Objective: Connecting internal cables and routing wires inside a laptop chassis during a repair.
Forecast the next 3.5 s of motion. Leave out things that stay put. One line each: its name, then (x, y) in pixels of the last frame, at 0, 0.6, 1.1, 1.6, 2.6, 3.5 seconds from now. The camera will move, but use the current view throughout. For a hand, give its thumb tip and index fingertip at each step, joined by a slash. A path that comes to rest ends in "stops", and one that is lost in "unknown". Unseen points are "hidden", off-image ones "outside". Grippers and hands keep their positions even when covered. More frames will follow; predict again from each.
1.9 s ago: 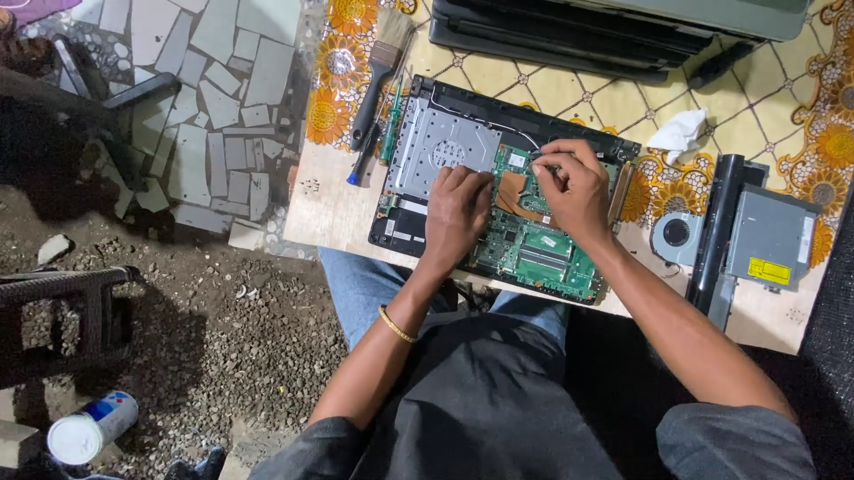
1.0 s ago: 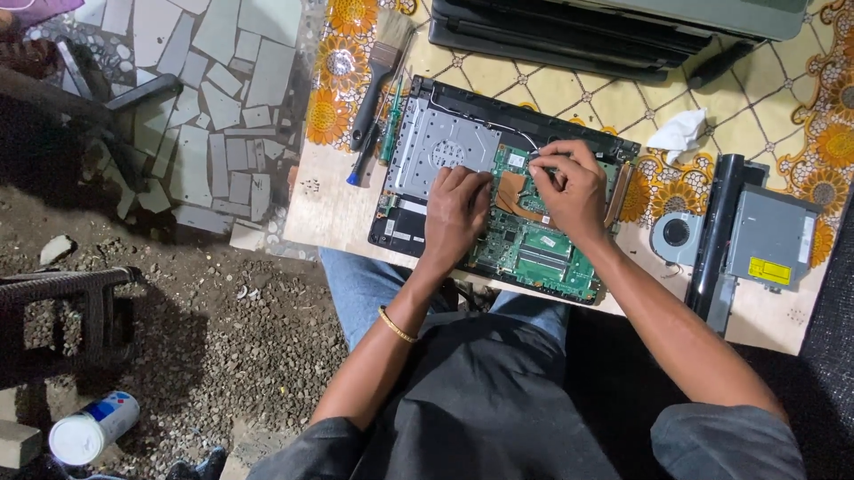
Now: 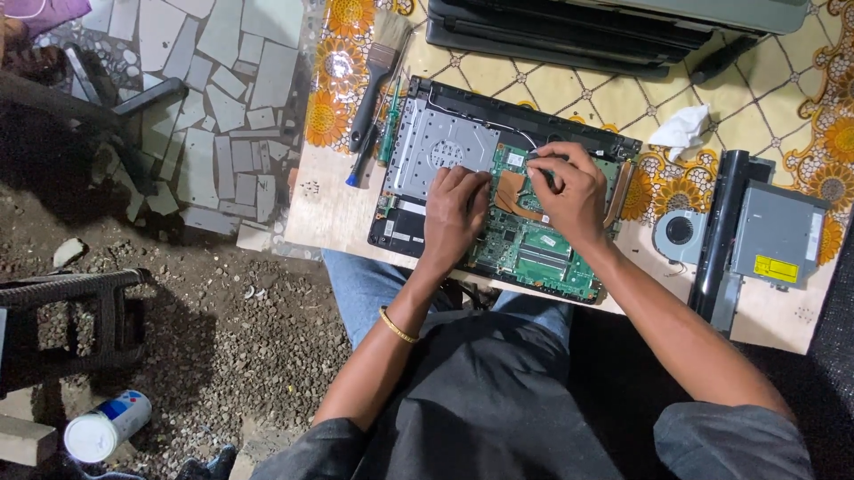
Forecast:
right hand: (535, 167)/(529, 163) (533, 168)/(530, 163) (531, 170)/(526, 165) (518, 184)/(525, 174) (538, 169)/(528, 164) (531, 183)/(529, 187)

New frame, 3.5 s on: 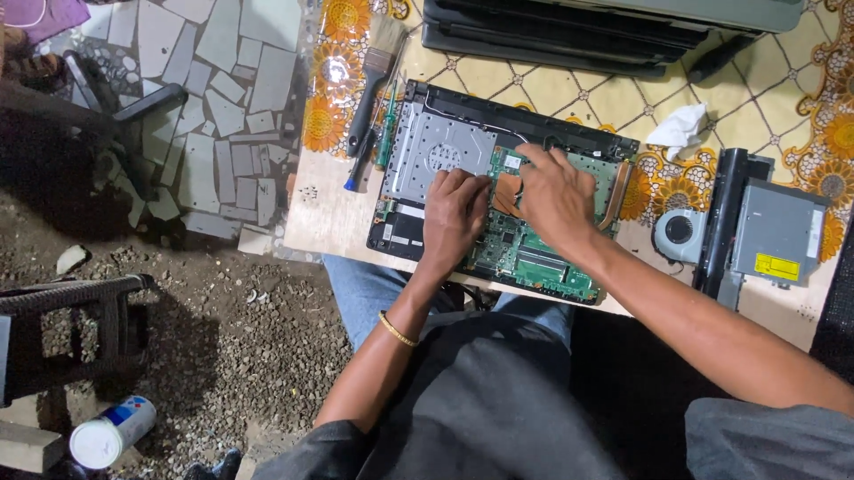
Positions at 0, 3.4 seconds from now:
right hand: (529, 183)/(527, 188) (569, 454)/(563, 462)

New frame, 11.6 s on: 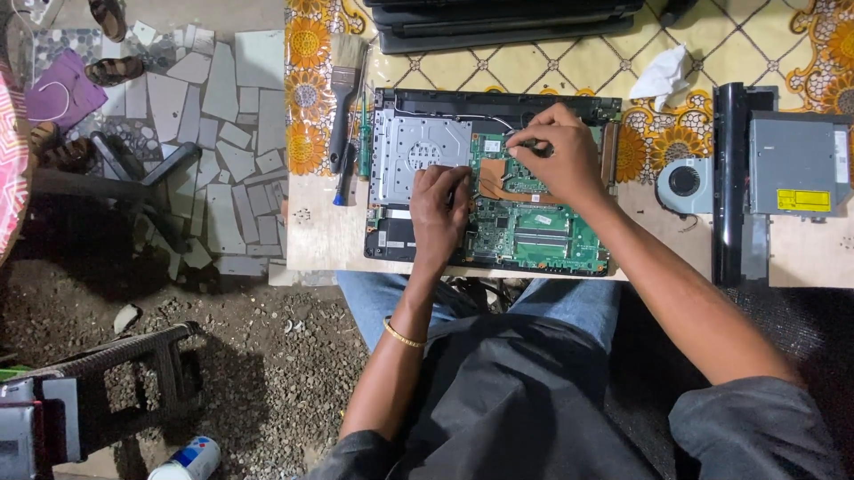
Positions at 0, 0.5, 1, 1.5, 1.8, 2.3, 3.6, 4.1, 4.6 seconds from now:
left hand: (465, 180)/(473, 170) (465, 180)/(473, 170) (466, 180)/(474, 171) (468, 179)/(474, 172) (468, 176)/(475, 168) (467, 176)/(474, 169) (469, 178)/(471, 164) (470, 182)/(476, 174) (504, 139)/(508, 132)
right hand: (520, 145)/(513, 143) (515, 149)/(511, 144) (520, 155)/(511, 153) (514, 157)/(506, 155) (506, 160)/(508, 159) (524, 153)/(508, 145) (526, 146)/(510, 142) (531, 147)/(525, 142) (519, 136)/(521, 125)

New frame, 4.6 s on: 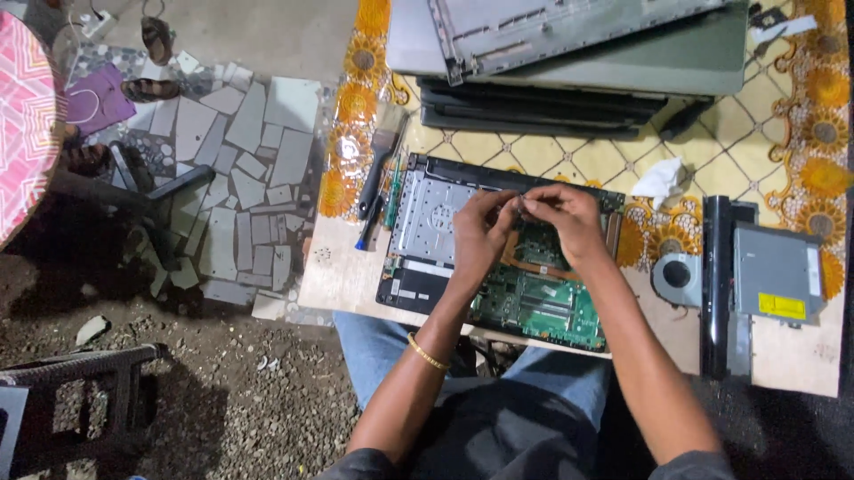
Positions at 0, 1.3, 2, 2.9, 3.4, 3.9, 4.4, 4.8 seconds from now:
left hand: (515, 204)/(518, 199) (501, 205)/(509, 199) (514, 213)/(515, 211) (512, 215)/(514, 213) (496, 260)/(506, 236) (494, 256)/(506, 230) (497, 221)/(499, 210) (502, 209)/(504, 210)
right hand: (524, 204)/(526, 194) (527, 191)/(529, 188) (527, 220)/(524, 213) (530, 220)/(525, 217) (524, 222)/(524, 221) (530, 221)/(525, 221) (530, 219)/(525, 215) (531, 213)/(527, 206)

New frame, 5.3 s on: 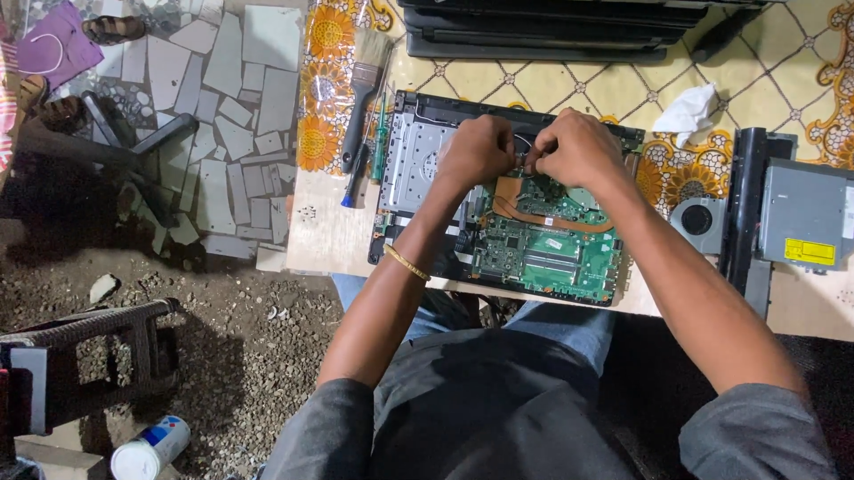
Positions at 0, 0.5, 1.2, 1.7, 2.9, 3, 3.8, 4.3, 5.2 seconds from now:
right hand: (539, 163)/(535, 158) (543, 157)/(535, 157) (542, 160)/(538, 156) (556, 154)/(534, 157) (544, 152)/(540, 156) (543, 151)/(539, 158) (538, 153)/(534, 156) (531, 158)/(535, 157) (534, 162)/(533, 156)

